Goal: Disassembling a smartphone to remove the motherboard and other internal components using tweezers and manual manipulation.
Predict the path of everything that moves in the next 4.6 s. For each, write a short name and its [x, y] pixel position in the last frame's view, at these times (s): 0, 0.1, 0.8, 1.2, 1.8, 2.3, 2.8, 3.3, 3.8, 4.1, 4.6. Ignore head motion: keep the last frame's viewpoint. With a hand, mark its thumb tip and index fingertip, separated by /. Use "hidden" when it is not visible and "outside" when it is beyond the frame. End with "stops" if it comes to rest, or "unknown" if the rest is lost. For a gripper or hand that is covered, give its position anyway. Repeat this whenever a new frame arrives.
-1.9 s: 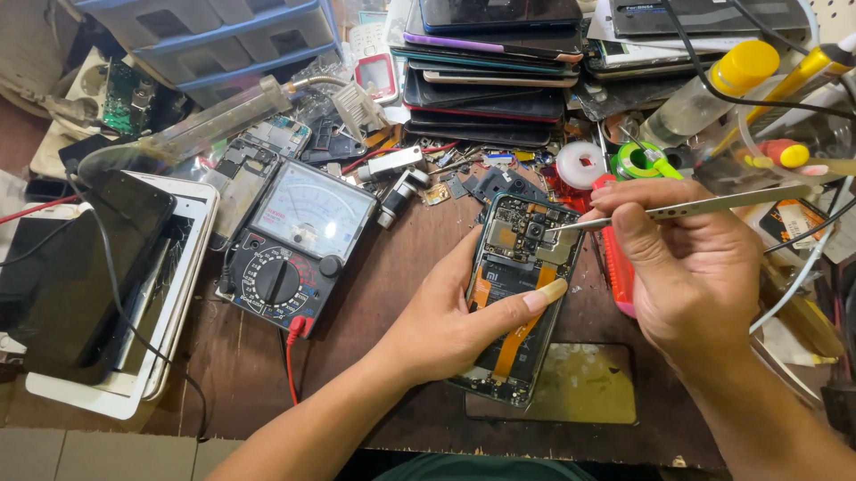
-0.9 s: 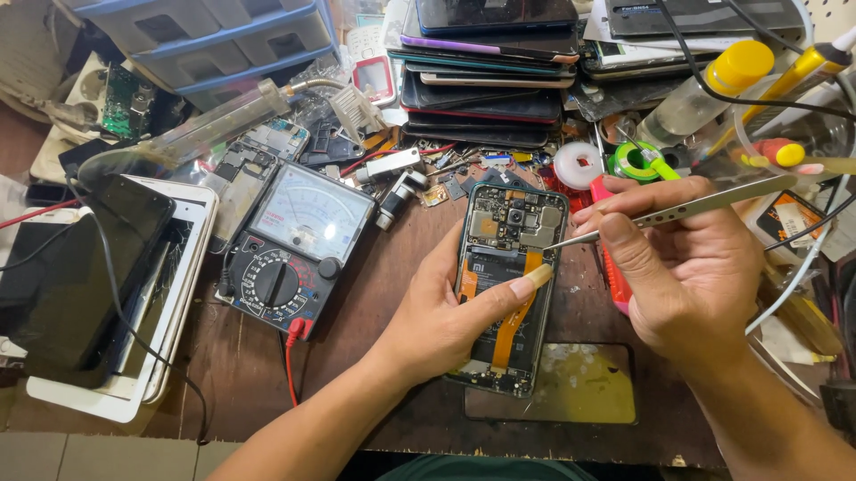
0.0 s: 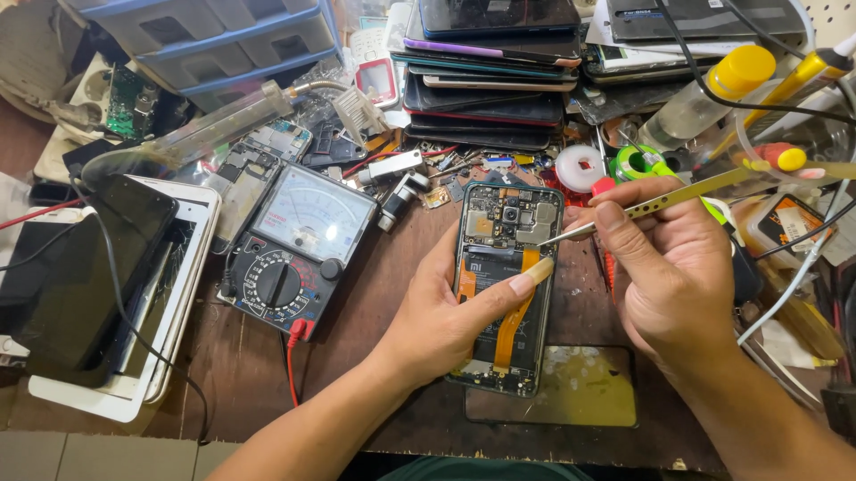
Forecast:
metal tweezers: [653, 206] [645, 207] [638, 208] [642, 208] [706, 191] [720, 202] [716, 211] [687, 229] [600, 309] [672, 254] [699, 216]
left hand: [530, 280]/[526, 231] [530, 282]/[526, 233] [529, 284]/[526, 231] [525, 282]/[526, 231] [541, 310]/[531, 237] [548, 307]/[532, 239] [546, 301]/[531, 237] [546, 300]/[531, 234] [538, 289]/[531, 228] stops
right hand: [604, 209]/[607, 199] [604, 208]/[605, 200] [604, 210]/[604, 201] [606, 212]/[608, 206] [664, 190]/[667, 182] [659, 190]/[659, 188] [648, 198]/[649, 196] [616, 214]/[628, 200] [565, 253]/[556, 247] [611, 228]/[604, 214] [633, 203]/[627, 199]

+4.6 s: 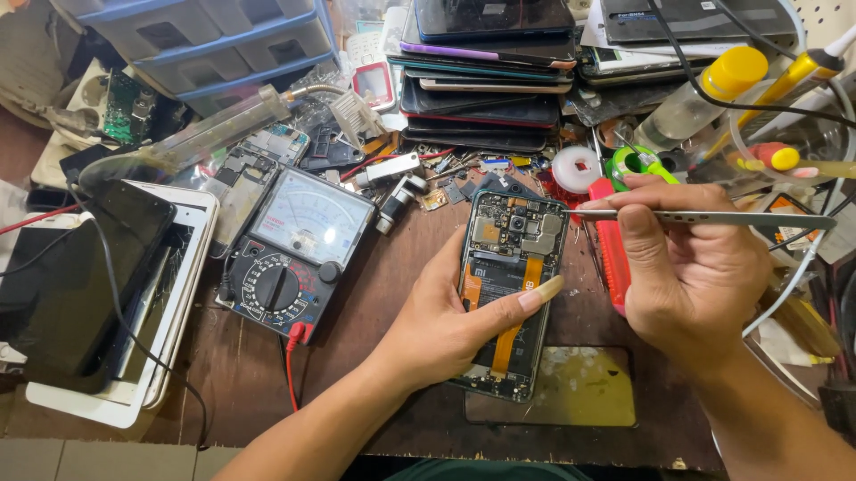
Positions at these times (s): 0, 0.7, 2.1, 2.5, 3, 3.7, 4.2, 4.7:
opened teal smartphone: [506, 295] [516, 304] [516, 307] [518, 308] [515, 301] [497, 298] [509, 291] [498, 314]
metal tweezers: [695, 216] [695, 178] [693, 175] [692, 174] [708, 184] [705, 201] [689, 179] [607, 205]
phone motherboard: [516, 226] [533, 242] [536, 245] [540, 249] [529, 238] [513, 224] [522, 228] [505, 245]
left hand: [539, 294]/[527, 245] [551, 312]/[536, 247] [549, 321]/[535, 255] [548, 322]/[534, 265] [546, 308]/[527, 252] [525, 290]/[520, 245] [526, 290]/[529, 225] [523, 317]/[511, 211]
right hand: [631, 203]/[624, 200] [641, 180]/[627, 192] [648, 177]/[629, 195] [649, 176]/[632, 193] [650, 187]/[638, 193] [641, 195]/[627, 201] [674, 202]/[643, 250] [587, 216]/[580, 262]

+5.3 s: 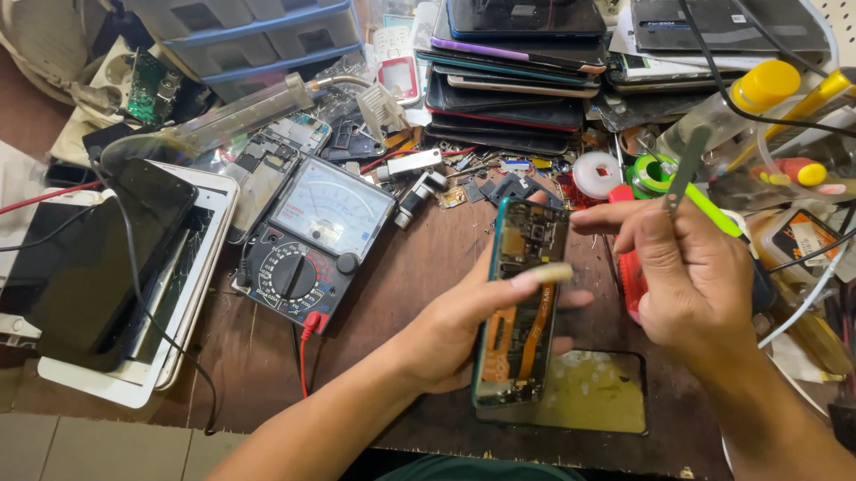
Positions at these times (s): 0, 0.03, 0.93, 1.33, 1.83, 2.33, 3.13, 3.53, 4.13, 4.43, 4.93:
opened teal smartphone: [522, 299] [518, 297] [490, 302] [501, 310] [512, 313] [523, 308] [514, 293] [523, 298] [536, 314] [536, 316] [546, 326]
metal tweezers: [673, 203] [685, 201] [673, 249] [687, 256] [688, 258] [754, 220] [690, 238] [700, 237] [674, 209] [656, 206] [652, 214]
phone motherboard: [531, 235] [531, 232] [532, 237] [532, 239] [536, 240] [540, 238] [522, 226] [536, 234] [562, 257] [565, 263] [573, 278]
left hand: [530, 281]/[548, 220] [521, 268]/[547, 219] [513, 239]/[562, 240] [510, 239]/[537, 212] [507, 234]/[542, 218] [501, 235]/[518, 210] [491, 232]/[489, 206] [506, 240]/[499, 213] [533, 259]/[532, 234] [539, 265]/[537, 237] [584, 339]/[547, 248]
right hand: [647, 210]/[622, 253] [656, 208]/[629, 249] [653, 265]/[601, 285] [670, 269]/[614, 289] [670, 271]/[618, 287] [727, 232]/[649, 243] [624, 230]/[602, 234] [632, 228]/[610, 229] [625, 221]/[600, 239] [620, 217]/[596, 234] [618, 227]/[598, 252]

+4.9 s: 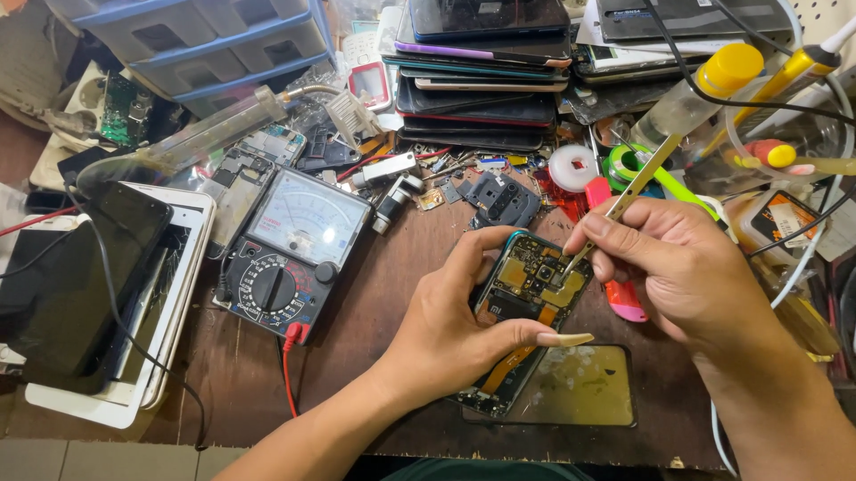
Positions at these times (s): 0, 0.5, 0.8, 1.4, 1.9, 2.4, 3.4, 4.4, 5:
opened teal smartphone: [519, 322] [517, 326] [515, 327] [510, 318] [486, 295] [489, 299] [498, 306] stops
metal tweezers: [622, 203] [617, 205] [616, 206] [658, 188] [676, 212] [676, 218] [653, 215] [669, 225] [662, 204]
phone motherboard: [543, 273] [542, 279] [539, 278] [532, 264] [491, 227] [496, 229] [509, 239] [511, 245] [513, 245]
left hand: [555, 334]/[517, 244] [556, 337]/[518, 243] [548, 330]/[534, 242] [544, 312]/[500, 211] [503, 257]/[461, 199] [503, 259]/[465, 203] [517, 276]/[478, 208] [525, 283]/[483, 215] [533, 300]/[488, 211]
right hand: [590, 218]/[572, 244] [584, 223]/[571, 251] [582, 221]/[567, 250] [613, 201]/[592, 218] [609, 208]/[592, 217] [606, 204]/[589, 215] [578, 226]/[575, 226] [565, 232]/[582, 226] [580, 220]/[592, 218]

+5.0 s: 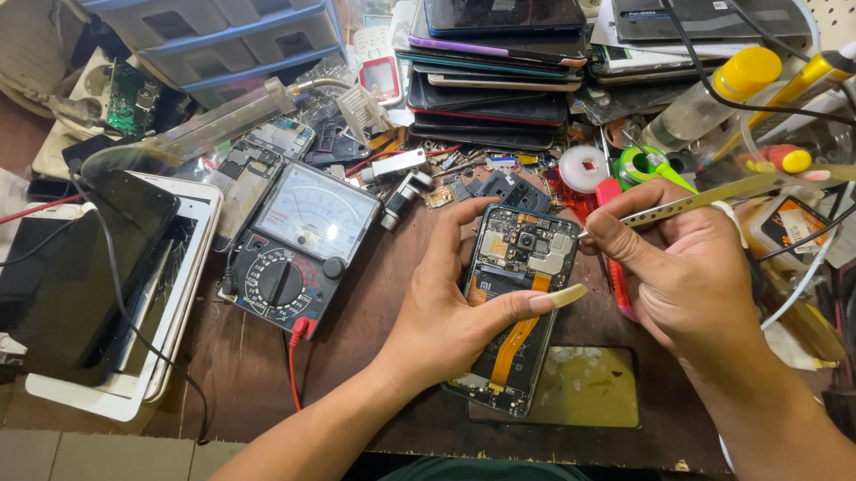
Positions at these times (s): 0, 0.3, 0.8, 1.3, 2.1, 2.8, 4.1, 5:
opened teal smartphone: [514, 309] [510, 311] [508, 306] [509, 305] [510, 310] [517, 326] [529, 350] [525, 335]
metal tweezers: [678, 207] [669, 207] [647, 215] [639, 214] [663, 201] [721, 198] [653, 197] [650, 200]
phone motherboard: [527, 244] [523, 241] [519, 238] [519, 237] [524, 243] [540, 262] [568, 309] [558, 286]
left hand: [547, 300]/[502, 209] [545, 297]/[500, 208] [541, 296]/[494, 203] [539, 292]/[493, 199] [544, 294]/[505, 202] [553, 318]/[527, 218] [563, 371]/[571, 258] [560, 339]/[542, 254]
right hand: [593, 220]/[605, 220] [590, 219]/[603, 219] [582, 234]/[595, 233] [586, 228]/[597, 228] [592, 221]/[608, 217] [659, 195]/[649, 185] [597, 224]/[579, 239] [609, 217]/[590, 224]

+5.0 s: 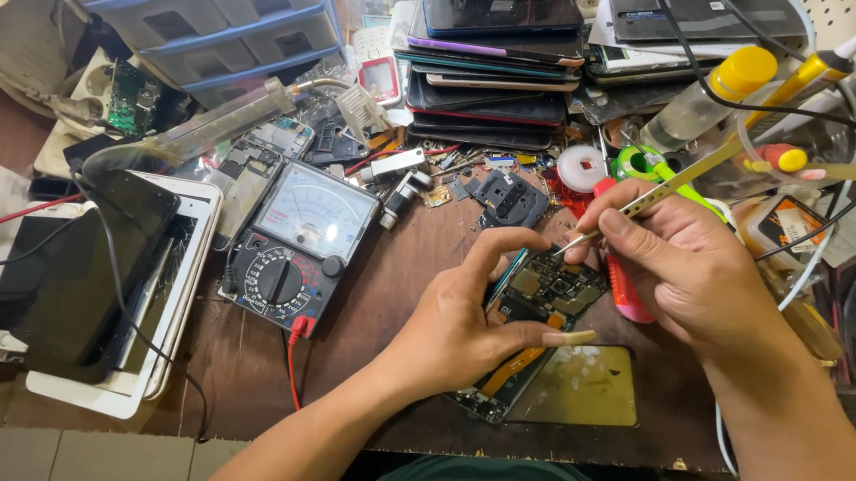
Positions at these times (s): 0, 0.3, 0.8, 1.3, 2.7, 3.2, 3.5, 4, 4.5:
opened teal smartphone: [524, 333] [519, 324] [509, 315] [509, 313] [510, 292] [514, 290] [512, 291] [517, 306] [518, 310]
metal tweezers: [649, 199] [679, 202] [653, 261] [649, 257] [646, 298] [647, 310] [656, 295] [658, 274] [654, 271]
phone motherboard: [558, 285] [549, 269] [534, 260] [532, 255] [520, 284] [520, 292] [518, 277] [540, 255] [537, 255]
left hand: [559, 337]/[542, 253] [553, 322]/[532, 255] [548, 309]/[521, 242] [541, 307]/[506, 240] [532, 292]/[481, 237] [535, 294]/[468, 236] [543, 298]/[475, 235] [558, 315]/[493, 240] [550, 308]/[502, 234]
right hand: [608, 216]/[589, 223] [642, 194]/[604, 196] [569, 258]/[584, 245] [565, 251]/[583, 237] [557, 310]/[576, 299] [558, 321]/[579, 311] [571, 292]/[594, 283] [577, 249]/[595, 250] [572, 252]/[600, 240]

